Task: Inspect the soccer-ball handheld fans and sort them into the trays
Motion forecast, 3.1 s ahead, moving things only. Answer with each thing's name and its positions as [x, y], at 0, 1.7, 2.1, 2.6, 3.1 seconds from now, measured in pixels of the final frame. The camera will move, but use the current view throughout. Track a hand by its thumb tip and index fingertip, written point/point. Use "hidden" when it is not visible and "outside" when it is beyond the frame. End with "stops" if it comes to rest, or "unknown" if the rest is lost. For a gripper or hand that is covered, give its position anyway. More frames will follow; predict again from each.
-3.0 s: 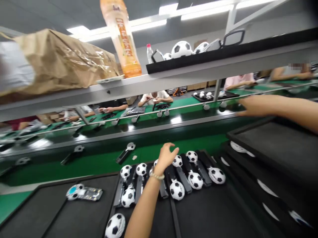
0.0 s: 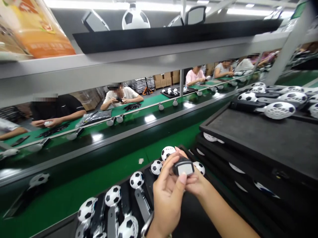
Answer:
soccer-ball fan with black handle: [180, 163] [168, 160] stops
left hand: [183, 174]/[180, 158] [172, 169]/[171, 159] [170, 167]/[172, 159] [176, 167]/[175, 154] [173, 165]/[173, 154]

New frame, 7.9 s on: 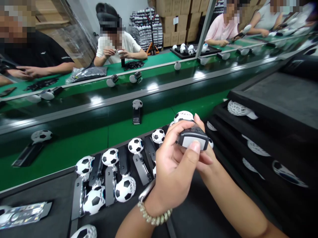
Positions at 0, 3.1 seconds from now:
soccer-ball fan with black handle: [190, 134] [183, 131]
left hand: [200, 141]/[199, 127] [182, 128]/[184, 123]

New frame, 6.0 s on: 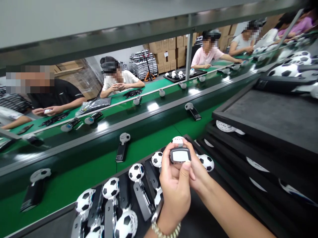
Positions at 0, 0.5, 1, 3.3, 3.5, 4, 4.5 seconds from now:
soccer-ball fan with black handle: [179, 151] [183, 149] [184, 149] [48, 207] [44, 215] [54, 217] [118, 173]
pair of soccer-ball fans: hidden hidden hidden [154, 133] [153, 131] [165, 150] [204, 216]
left hand: [188, 160]/[176, 146] [182, 162]/[181, 149] [176, 164]/[179, 154] [19, 219]/[43, 208] [11, 232]/[46, 211] [76, 223]/[59, 205] [151, 182]/[126, 177]

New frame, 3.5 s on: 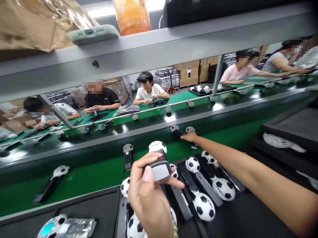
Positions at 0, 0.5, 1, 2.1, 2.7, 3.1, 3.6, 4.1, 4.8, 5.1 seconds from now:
soccer-ball fan with black handle: [159, 163] [177, 162] [198, 150] [198, 152] [196, 153] [193, 151] [189, 150] [192, 148] [188, 149] [185, 148]
pair of soccer-ball fans: [184, 136] [202, 153] [267, 217] stops
left hand: [146, 167]/[158, 162] [193, 168]/[178, 156] [220, 166]/[216, 150] [227, 166]/[239, 160] [225, 167]/[231, 158] [219, 167]/[227, 154] [218, 165]/[226, 153] [218, 167]/[236, 156] [215, 167]/[233, 161] [215, 164]/[235, 160]

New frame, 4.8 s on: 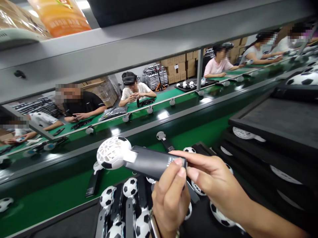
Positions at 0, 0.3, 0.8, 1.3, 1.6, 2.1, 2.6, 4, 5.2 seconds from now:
soccer-ball fan with black handle: [143, 161] [141, 160] [142, 161] [143, 158] [145, 156] [143, 156] [144, 155] hidden [107, 181]
soccer-ball fan with black handle: [166, 141] [166, 141] [166, 141] [166, 141] [166, 141] [166, 141] [166, 141] hidden [177, 187]
left hand: [178, 173]/[181, 171] [179, 170]/[182, 169] [175, 168]/[175, 167] [181, 170]/[174, 169] [183, 176]/[177, 169] [175, 181]/[172, 172] [179, 178]/[175, 171] unknown

